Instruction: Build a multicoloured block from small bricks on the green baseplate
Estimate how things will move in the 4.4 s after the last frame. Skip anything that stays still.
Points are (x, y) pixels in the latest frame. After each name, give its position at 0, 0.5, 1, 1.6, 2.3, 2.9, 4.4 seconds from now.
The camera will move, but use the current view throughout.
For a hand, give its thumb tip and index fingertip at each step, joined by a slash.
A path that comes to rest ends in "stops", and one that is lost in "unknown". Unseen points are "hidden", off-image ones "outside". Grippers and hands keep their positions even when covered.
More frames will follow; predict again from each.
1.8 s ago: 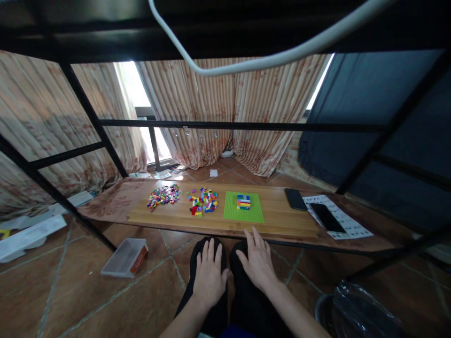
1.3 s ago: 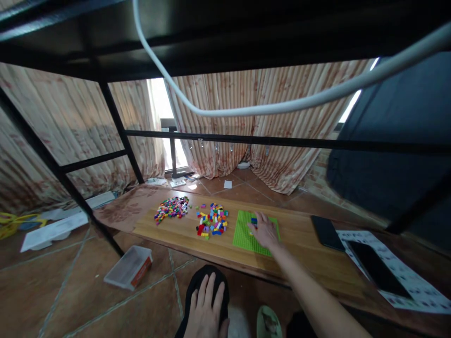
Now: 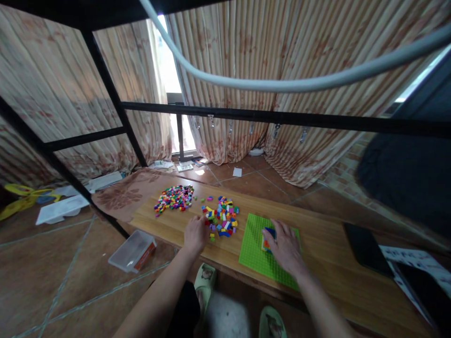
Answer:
red brick: hidden (242, 219) (271, 227) (282, 226) (268, 228) hidden (267, 230)
left hand: (206, 226)/(208, 224) (242, 220)/(242, 219) (270, 227)/(269, 230) (260, 224)/(261, 224) (268, 227)/(269, 228) (268, 227)/(269, 226) (260, 220)/(262, 224)
right hand: (266, 231)/(271, 220) (282, 225)/(279, 218) (272, 231)/(267, 223) (280, 228)/(279, 223) (266, 232)/(265, 227) (272, 227)/(266, 226) (280, 219)/(274, 221)

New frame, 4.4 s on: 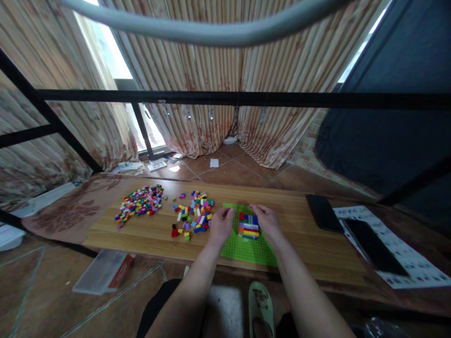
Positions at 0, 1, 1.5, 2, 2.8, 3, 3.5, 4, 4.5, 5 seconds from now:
red brick: (175, 233) (173, 233) (179, 221) (228, 218) (248, 215) stops
left hand: (233, 209)/(236, 213) (172, 242)/(177, 234) (186, 226)/(186, 223) (232, 217)/(231, 216) (236, 216)/(237, 212) (238, 215)/(240, 212) (240, 216)/(242, 212) (238, 215)/(241, 212) (239, 214)/(244, 211) (243, 214)/(245, 214)
right hand: (252, 204)/(248, 207) (254, 211)/(252, 210) (251, 208)/(250, 207) (230, 224)/(225, 215) (248, 219)/(244, 212) (248, 220)/(242, 212) (249, 220)/(244, 211) (250, 218)/(246, 210) (249, 216)/(246, 211) (248, 216)/(245, 214)

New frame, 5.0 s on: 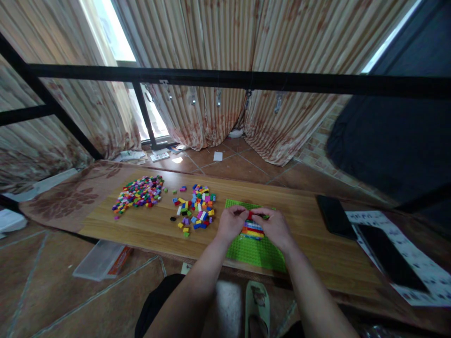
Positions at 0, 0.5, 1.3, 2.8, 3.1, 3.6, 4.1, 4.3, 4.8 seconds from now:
purple brick: hidden hidden hidden hidden (226, 206) (229, 217) (186, 208) (185, 211) hidden
left hand: (247, 213)/(249, 213) (247, 215)/(249, 215) (210, 202)/(214, 202) (210, 201)/(210, 200) (228, 210)/(231, 206) (233, 221)/(235, 217) (193, 213)/(193, 210) (186, 216)/(189, 214) (192, 214)/(193, 211)
right hand: (253, 215)/(249, 213) (253, 216)/(249, 213) (262, 209)/(258, 208) (260, 208)/(255, 206) (244, 207)/(239, 202) (233, 211)/(231, 211) (215, 220)/(211, 221) (210, 223)/(205, 219) (202, 221)/(200, 218)

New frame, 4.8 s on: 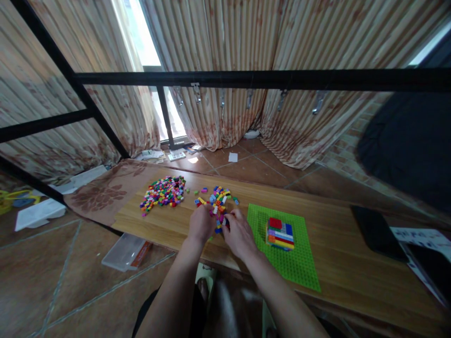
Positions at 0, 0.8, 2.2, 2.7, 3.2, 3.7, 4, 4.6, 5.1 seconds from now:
white brick: hidden (216, 209) (233, 207) (272, 227) (287, 223) stops
left hand: (215, 216)/(215, 213) (216, 214)/(215, 212) (234, 207)/(235, 210) (270, 228)/(266, 226) (276, 212)/(279, 211) (285, 220)/(286, 216) stops
right hand: (225, 224)/(222, 220) (226, 224)/(225, 215) (231, 214)/(231, 206) (277, 228)/(270, 228) (292, 225)/(288, 224) (290, 225)/(286, 223) (291, 222)/(285, 222) stops

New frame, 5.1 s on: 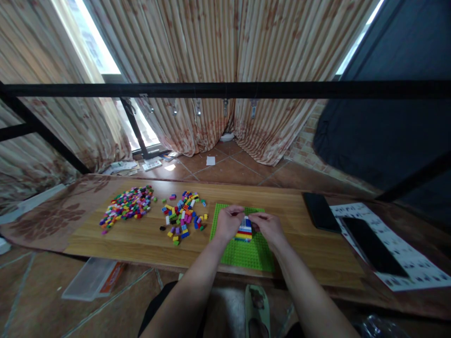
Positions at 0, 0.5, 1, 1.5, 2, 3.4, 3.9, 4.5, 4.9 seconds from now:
white brick: (168, 221) (168, 221) (168, 221) (168, 221) (168, 221) (240, 202) (248, 221) stops
left hand: (244, 216)/(246, 212) (244, 215)/(246, 210) (234, 206)/(239, 205) (197, 201)/(201, 199) (133, 210)/(133, 205) (193, 208)/(194, 207) (233, 214)/(236, 210) (244, 216)/(247, 215) (244, 218)/(248, 218)
right hand: (249, 216)/(248, 218) (248, 215)/(248, 216) (254, 205)/(255, 207) (219, 206)/(218, 213) (173, 228)/(167, 223) (238, 207)/(242, 199) (252, 222)/(248, 223) (250, 220)/(246, 220) (251, 218)/(249, 216)

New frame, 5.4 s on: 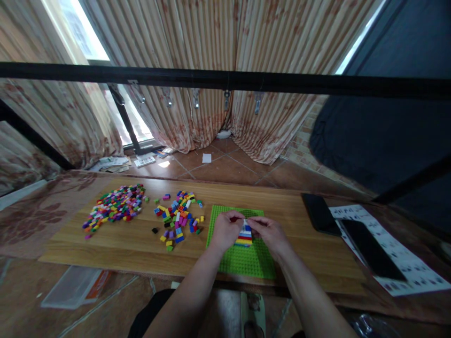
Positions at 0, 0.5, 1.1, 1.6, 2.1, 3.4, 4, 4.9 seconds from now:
left hand: (242, 222)/(247, 221) (239, 217)/(245, 217) (241, 210)/(244, 211) (185, 205)/(185, 203) (189, 203)/(190, 201) (237, 214)/(241, 211) (244, 222)/(245, 215) (242, 223)/(244, 217)

